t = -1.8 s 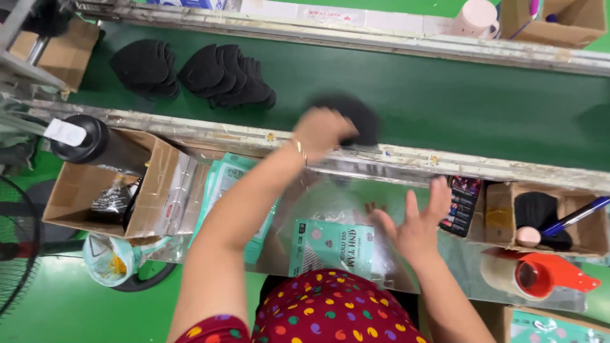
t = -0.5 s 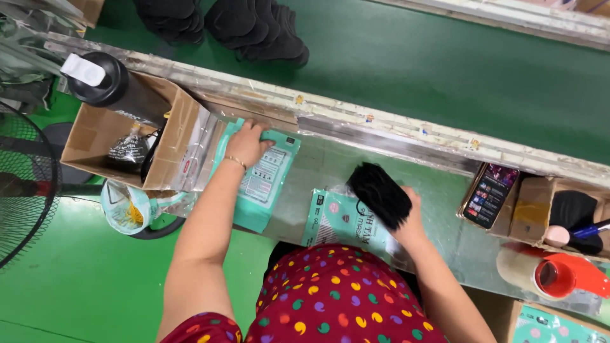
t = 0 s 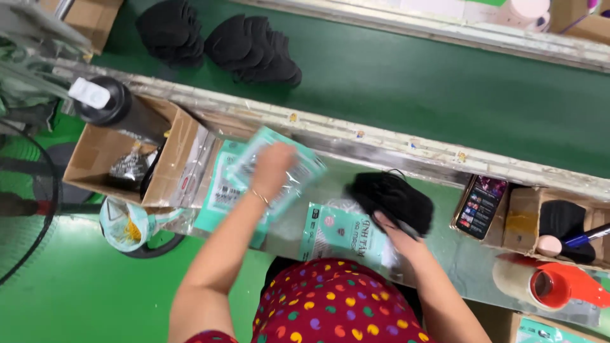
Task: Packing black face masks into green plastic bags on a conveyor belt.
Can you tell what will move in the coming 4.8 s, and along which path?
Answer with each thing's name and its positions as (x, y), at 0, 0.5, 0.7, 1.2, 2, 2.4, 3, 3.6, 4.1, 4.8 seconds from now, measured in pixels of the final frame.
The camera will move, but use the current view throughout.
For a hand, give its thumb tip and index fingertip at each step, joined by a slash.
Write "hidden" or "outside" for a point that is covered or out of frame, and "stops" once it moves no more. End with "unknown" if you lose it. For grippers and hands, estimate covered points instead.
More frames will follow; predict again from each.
stack of black face masks: (391, 202) (386, 199) (369, 210) (344, 221) (352, 224) (346, 215) hidden hidden hidden hidden
stack of black face masks: (253, 50) (253, 50) (253, 50) (253, 50) (253, 50) (253, 50) (341, 73) (369, 192) (355, 217) (374, 208)
green plastic bag: (276, 170) (321, 188) (329, 209) (341, 217) (359, 218) (358, 209) hidden hidden hidden hidden
green plastic bag: (229, 191) (229, 191) (229, 191) (229, 191) (229, 191) (229, 191) (229, 191) (229, 191) (229, 191) (287, 175)
left hand: (296, 161)/(296, 155) (344, 208)/(357, 202) (341, 189)/(341, 190) (356, 190)/(359, 187) (366, 204)/(359, 201) (358, 190)/(352, 189) (368, 103)/(353, 65) (350, 213)/(353, 162) (318, 196)/(332, 183) (312, 180)/(319, 175)
right hand: (377, 223)/(380, 204) (358, 219)/(359, 203) (354, 225)/(355, 210) (354, 228)/(351, 219) (364, 209)/(366, 205) (371, 212)/(378, 208) (562, 210)/(568, 199) (367, 219)/(394, 179) (363, 215)/(375, 186) (364, 223)/(366, 211)

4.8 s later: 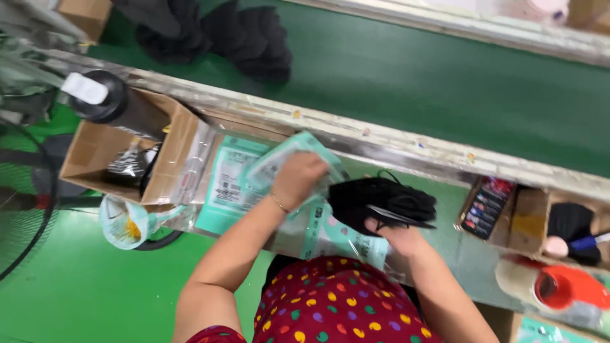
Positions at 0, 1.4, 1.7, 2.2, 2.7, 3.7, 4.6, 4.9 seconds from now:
stack of black face masks: (381, 205) (351, 205) (351, 215) (362, 211) (360, 215) hidden hidden hidden
stack of black face masks: (248, 40) (248, 40) (248, 40) (248, 40) (248, 40) (345, 55) (362, 208) (372, 209)
green plastic bag: (294, 170) (343, 199) (355, 209) (359, 208) (360, 212) hidden hidden hidden
left hand: (317, 174)/(325, 170) (369, 189)/(363, 180) (367, 199)/(361, 192) (367, 197)/(366, 195) (371, 198)/(365, 192) (352, 79)/(360, 58) (342, 205)/(351, 180) (266, 154)/(261, 143)
right hand: (369, 218)/(371, 206) (361, 219)/(369, 193) (371, 215)/(373, 199) (371, 207)/(372, 192) (373, 200)/(373, 194) (475, 196)/(471, 189) (355, 212)/(369, 183) (372, 212)/(376, 187)

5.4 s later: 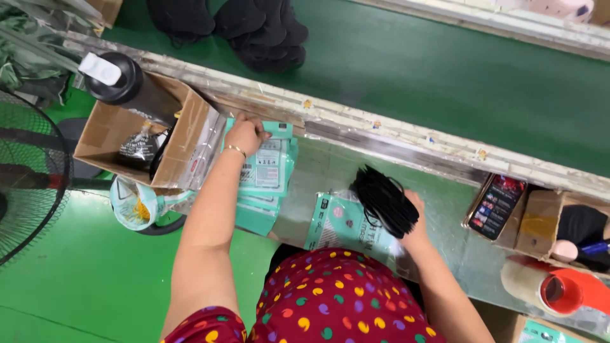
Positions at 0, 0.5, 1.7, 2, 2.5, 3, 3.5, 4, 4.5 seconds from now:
stack of black face masks: (385, 201) (390, 204) (392, 199) (370, 195) (355, 211) (370, 221) hidden hidden hidden
stack of black face masks: (262, 32) (262, 32) (262, 32) (262, 32) (262, 32) (262, 32) (262, 32) (348, 52) (381, 182)
green plastic bag: (261, 162) (261, 157) (359, 197) (366, 207) (376, 208) (404, 230) hidden hidden hidden
left hand: (268, 136)/(260, 132) (266, 132)/(257, 126) (359, 198)/(362, 175) (357, 175)/(354, 175) (375, 192)/(370, 184) (378, 196)/(375, 194) (352, 144)/(350, 112) (351, 78)/(357, 64) (363, 224)/(365, 159)
right hand: (382, 209)/(390, 199) (389, 213)/(397, 195) (366, 211)/(370, 196) (367, 218)/(364, 205) (382, 208)/(388, 200) (383, 211)/(391, 208) outside/(603, 210) (393, 210)/(396, 196) (366, 213)/(412, 166)

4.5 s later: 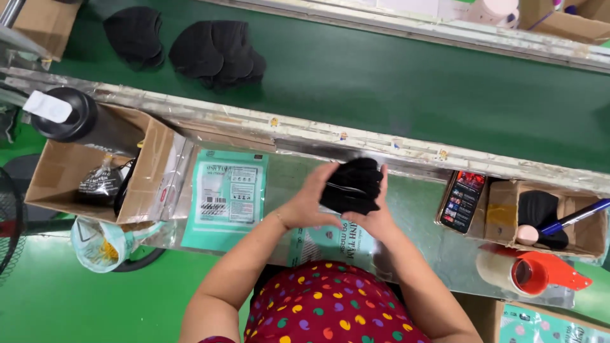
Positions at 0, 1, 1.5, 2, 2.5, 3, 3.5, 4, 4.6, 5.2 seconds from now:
stack of black face masks: (353, 186) (351, 199) (363, 187) (349, 198) (316, 212) (325, 223) (329, 220) (335, 217) hidden hidden
stack of black face masks: (216, 53) (216, 53) (216, 53) (216, 53) (216, 53) (216, 53) (216, 53) (216, 53) (216, 53) (371, 197)
green plastic bag: (227, 195) (234, 184) (294, 174) (317, 224) (315, 205) (329, 219) (332, 216) (338, 214) hidden hidden
left hand: (341, 228)/(335, 164) (238, 152)/(229, 148) (309, 199)/(313, 195) (317, 182)/(316, 180) (332, 172)/(324, 175) (341, 201)/(337, 196) (343, 200)/(338, 194) (341, 197)/(333, 193) (247, 99)/(214, 64) (343, 204)/(370, 193)
right hand: (343, 217)/(381, 167) (346, 212)/(337, 198) (345, 203)/(349, 197) (346, 213)/(342, 200) (343, 214)/(336, 206) (346, 206)/(345, 201) (349, 204)/(347, 199) (356, 207)/(360, 206) (546, 200)/(544, 187) (372, 202)/(383, 177)

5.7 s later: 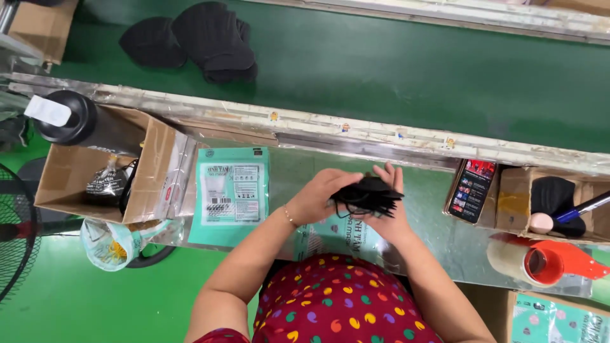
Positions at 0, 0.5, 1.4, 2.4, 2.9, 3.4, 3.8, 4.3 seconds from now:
stack of black face masks: (367, 195) (342, 210) (358, 200) (343, 200) (328, 212) (332, 223) (337, 221) (333, 216)
green plastic bag: (231, 192) (231, 192) (286, 177) (325, 224) (335, 206) (347, 218) (347, 219) (344, 214)
left hand: (343, 202)/(361, 177) (314, 196)/(329, 172) (309, 182)/(311, 178) (333, 183)/(327, 183) (342, 187)/(336, 178) (349, 198)/(345, 193) (348, 199)/(345, 197) (345, 191)/(338, 190)
right hand: (352, 216)/(399, 168) (346, 214)/(354, 176) (347, 223)/(343, 177) (353, 219)/(350, 210) (355, 210)/(360, 201) (350, 208)/(350, 191) (350, 204)/(350, 196) (352, 206)/(356, 199)

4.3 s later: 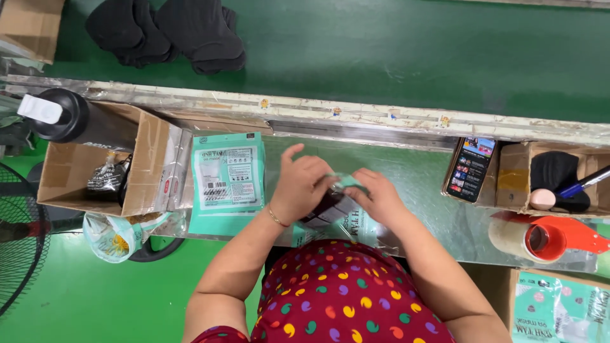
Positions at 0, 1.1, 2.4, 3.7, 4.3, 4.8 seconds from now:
stack of black face masks: (202, 34) (208, 34) (353, 176) (335, 193) (326, 209) (333, 200)
green plastic bag: (227, 179) (227, 179) (233, 175) (315, 200) (329, 205) (341, 197)
left hand: (336, 178)/(329, 177) (220, 62)/(215, 51) (231, 142)/(220, 136) (328, 160)/(330, 165) (346, 191)/(340, 187) (337, 174)/(334, 174)
right hand: (346, 192)/(350, 186) (386, 188)/(384, 178) (346, 194)/(348, 175) (344, 205)/(340, 199) (347, 191)/(346, 187) (360, 193)/(367, 192)

